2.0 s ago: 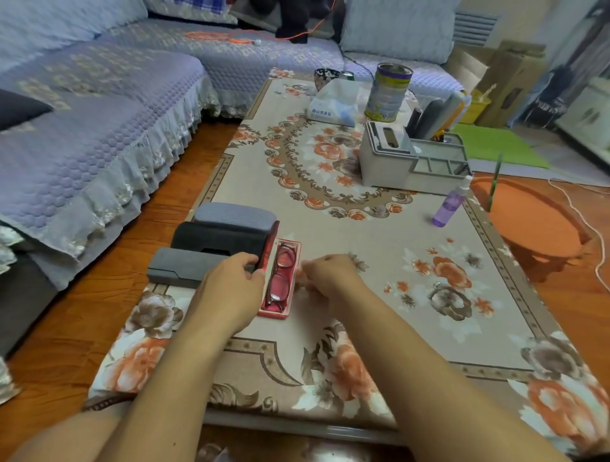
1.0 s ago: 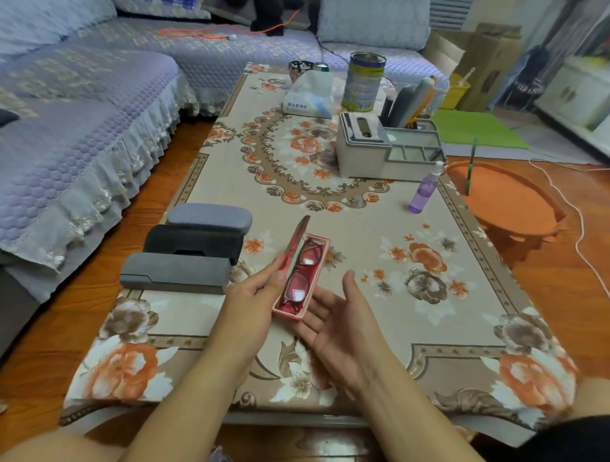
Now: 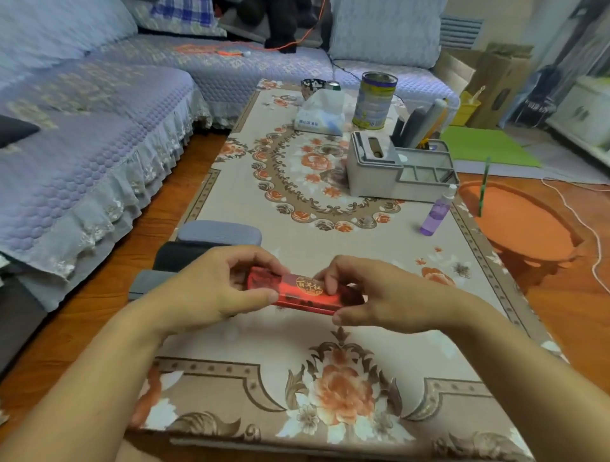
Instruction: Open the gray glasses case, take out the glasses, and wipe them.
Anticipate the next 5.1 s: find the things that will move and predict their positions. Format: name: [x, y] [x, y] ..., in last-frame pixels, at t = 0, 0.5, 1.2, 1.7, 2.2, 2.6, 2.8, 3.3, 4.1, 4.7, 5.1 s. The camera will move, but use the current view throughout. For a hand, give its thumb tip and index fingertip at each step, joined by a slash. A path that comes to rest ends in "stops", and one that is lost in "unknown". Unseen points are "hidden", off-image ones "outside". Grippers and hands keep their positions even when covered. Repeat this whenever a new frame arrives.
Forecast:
red glasses case: [305, 291] [239, 198] [229, 209] stops
rounded blue-gray glasses case: [219, 233] [219, 233] [219, 233] [206, 228] [362, 317] [390, 335] [391, 338] [391, 333] [388, 313] [388, 308] [361, 290]
thin metal-framed glasses: hidden hidden hidden hidden hidden hidden hidden hidden [390, 316] [382, 311] [438, 271]
purple cleaning cloth: hidden hidden hidden hidden hidden hidden hidden [460, 328] [460, 328] [460, 328] [396, 301]
left hand: [277, 303]/[288, 276] [205, 261]/[201, 240] [195, 265]/[199, 240] [189, 267]/[199, 242] [347, 339]/[332, 269] [392, 361]/[375, 298] [395, 363]/[375, 305] [392, 362]/[390, 300] [382, 335]/[361, 265] [377, 331]/[364, 263] [343, 314]/[344, 253]
right hand: [330, 315]/[331, 294] [258, 216]/[260, 210] [240, 235]/[233, 225] [211, 239]/[209, 215] [381, 330]/[367, 295] [418, 359]/[407, 309] [417, 366]/[404, 313] [425, 332]/[406, 308] [434, 290]/[432, 294] [418, 313]/[414, 313] [475, 276]/[473, 270]

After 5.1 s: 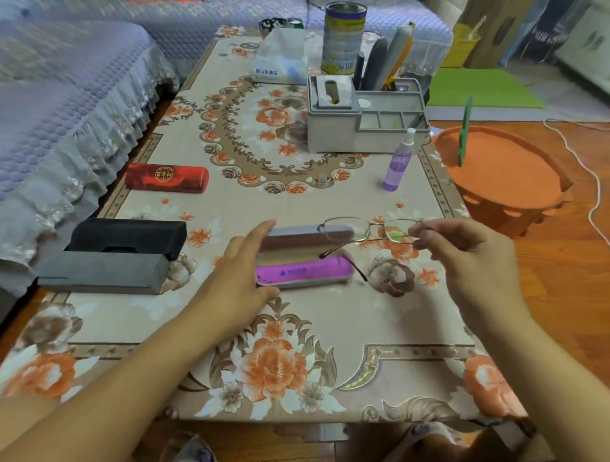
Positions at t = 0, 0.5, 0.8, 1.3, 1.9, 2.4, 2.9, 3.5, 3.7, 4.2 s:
rounded blue-gray glasses case: [300, 258] [254, 239] [251, 235] [246, 229] [246, 229] [246, 229] [237, 239] [235, 237] [224, 228] [183, 235]
thin metal-framed glasses: [370, 231] [346, 244] [336, 246] [345, 261] [354, 245] [374, 347] stops
purple cleaning cloth: [303, 271] [260, 251] [256, 246] [287, 221] [287, 221] [287, 221] [257, 247] [250, 260] [242, 244] [269, 251]
left hand: [280, 285]/[275, 217] [244, 279]/[216, 209] [241, 274]/[213, 206] [280, 275]/[285, 262] [309, 280]/[323, 280] [309, 342]/[349, 324] [228, 270]/[228, 285] [220, 237]/[215, 211] [205, 234]/[199, 235] [172, 246]/[162, 207]
right hand: [422, 234]/[417, 228] [395, 240]/[391, 237] [386, 239]/[381, 238] [385, 231]/[380, 239] [411, 236]/[406, 233] [426, 306]/[404, 314] [274, 216]/[262, 227] [273, 243]/[266, 240] [268, 220]/[272, 218] [266, 208]/[275, 241]

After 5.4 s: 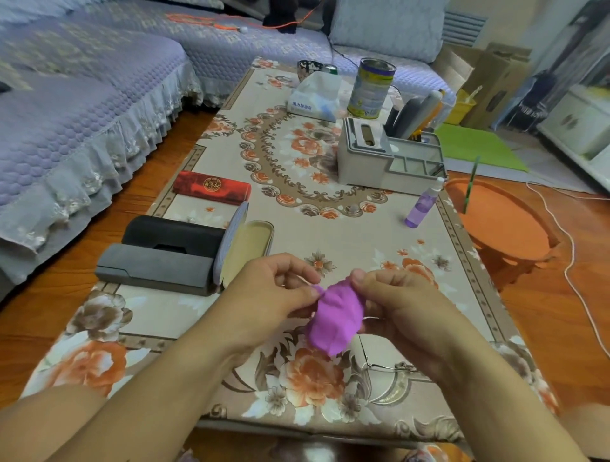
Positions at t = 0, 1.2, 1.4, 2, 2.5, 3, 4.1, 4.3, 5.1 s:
thin metal-framed glasses: [398, 368] [398, 368] [398, 368] [415, 306] [411, 290] [377, 288] [478, 248] [513, 253] [596, 198]
purple cleaning cloth: [336, 317] [256, 283] stops
purple spray bottle: [422, 205] [422, 205] [422, 205] [422, 205] [422, 205] [422, 205] outside outside outside
left hand: [313, 292]/[316, 280] [321, 325]/[326, 333] [364, 333]/[355, 360] [314, 282]/[315, 301] [304, 269]/[323, 268] [332, 279]/[342, 273] [442, 235]/[458, 224] [471, 238]/[495, 231] [540, 187]/[550, 184]
right hand: [349, 274]/[340, 301] [423, 291]/[410, 288] [467, 312]/[463, 317] [406, 289]/[413, 317] [465, 231]/[453, 237] [426, 257]/[410, 267] outside outside outside

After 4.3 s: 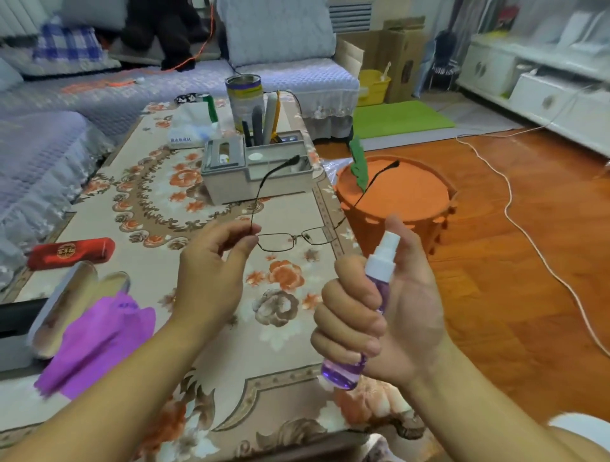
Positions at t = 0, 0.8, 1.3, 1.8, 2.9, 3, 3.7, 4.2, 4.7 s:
thin metal-framed glasses: [296, 238] [307, 170] [327, 172] [328, 165] [334, 154] [336, 158] [338, 151] [349, 154] [258, 221]
purple spray bottle: [362, 312] [340, 272] [380, 261] [428, 244] [377, 252] [376, 253] [453, 230] [450, 237] [351, 224]
left hand: [251, 237]/[260, 225] [251, 176]/[254, 172] [269, 171]/[270, 171] [263, 165]/[264, 164] [281, 181]/[289, 170] [282, 183]/[289, 172] [283, 171]/[292, 162] [294, 169]/[307, 165] [203, 233]/[214, 221]
right hand: [367, 216]/[363, 301] [353, 193]/[317, 267] [398, 190]/[359, 260] [455, 172]/[406, 240] [390, 195]/[375, 263] [387, 197]/[376, 265] [494, 163]/[436, 229] [488, 170]/[429, 227] [338, 228]/[341, 208]

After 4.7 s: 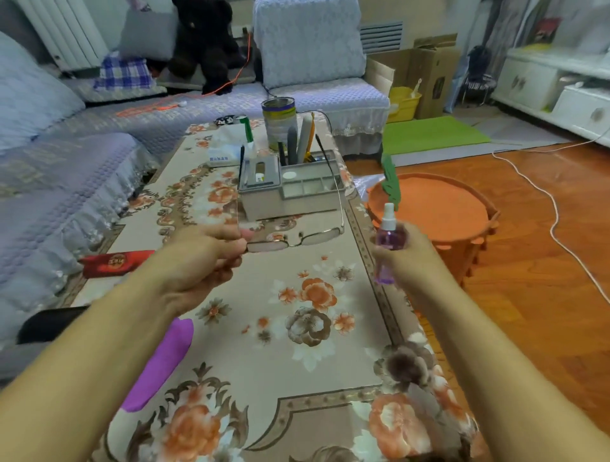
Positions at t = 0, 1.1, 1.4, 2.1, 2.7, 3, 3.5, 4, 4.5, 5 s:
thin metal-framed glasses: [295, 241] [112, 289] [106, 292] [190, 398] [217, 391] [238, 322] [234, 317] [183, 316] [201, 339] [204, 346]
purple cleaning cloth: [162, 360] [162, 360] [156, 341] [303, 364] [280, 367] [306, 331] [305, 334] [314, 326] [263, 309] [310, 275]
purple spray bottle: [386, 246] [308, 217] stops
left hand: [243, 252]/[253, 241] [52, 300]/[53, 291] [48, 300]/[50, 288] [170, 341]/[167, 335] [191, 350]/[197, 334] [190, 364]/[204, 333] [194, 347]/[191, 332] [129, 314]/[126, 305] [156, 323]/[150, 314] [163, 322]/[160, 315]
right hand: [372, 249]/[376, 230] [150, 357]/[151, 352] [121, 399]/[126, 390] [209, 316]/[196, 306] [209, 309]/[241, 327] [254, 265]/[284, 289] [267, 259]/[280, 288] [279, 244]/[277, 263] [238, 304]/[230, 266] [286, 249]/[270, 230]

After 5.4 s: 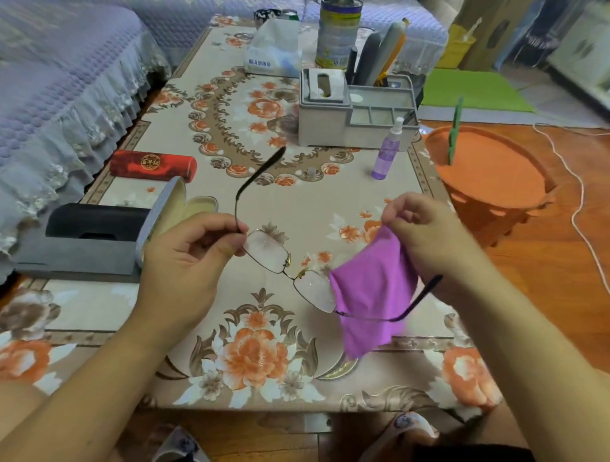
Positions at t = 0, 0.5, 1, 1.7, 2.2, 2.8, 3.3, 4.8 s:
purple cleaning cloth: [374, 289] [363, 293] [358, 289] [299, 282] [299, 333] [310, 323] [320, 309] [312, 312]
left hand: [241, 235]/[244, 224] [239, 240]/[246, 231] [242, 246]/[250, 238] [230, 228]/[234, 218] [245, 236]/[252, 227] [245, 235]/[248, 226] [252, 240]/[256, 231] [246, 238]/[251, 227]
right hand: [391, 221]/[381, 220] [365, 303]/[376, 285] [360, 276]/[365, 279] [331, 246]/[338, 255] [301, 314]/[296, 312] [312, 313]/[294, 309] [298, 307]/[293, 302] [294, 294]/[286, 300]

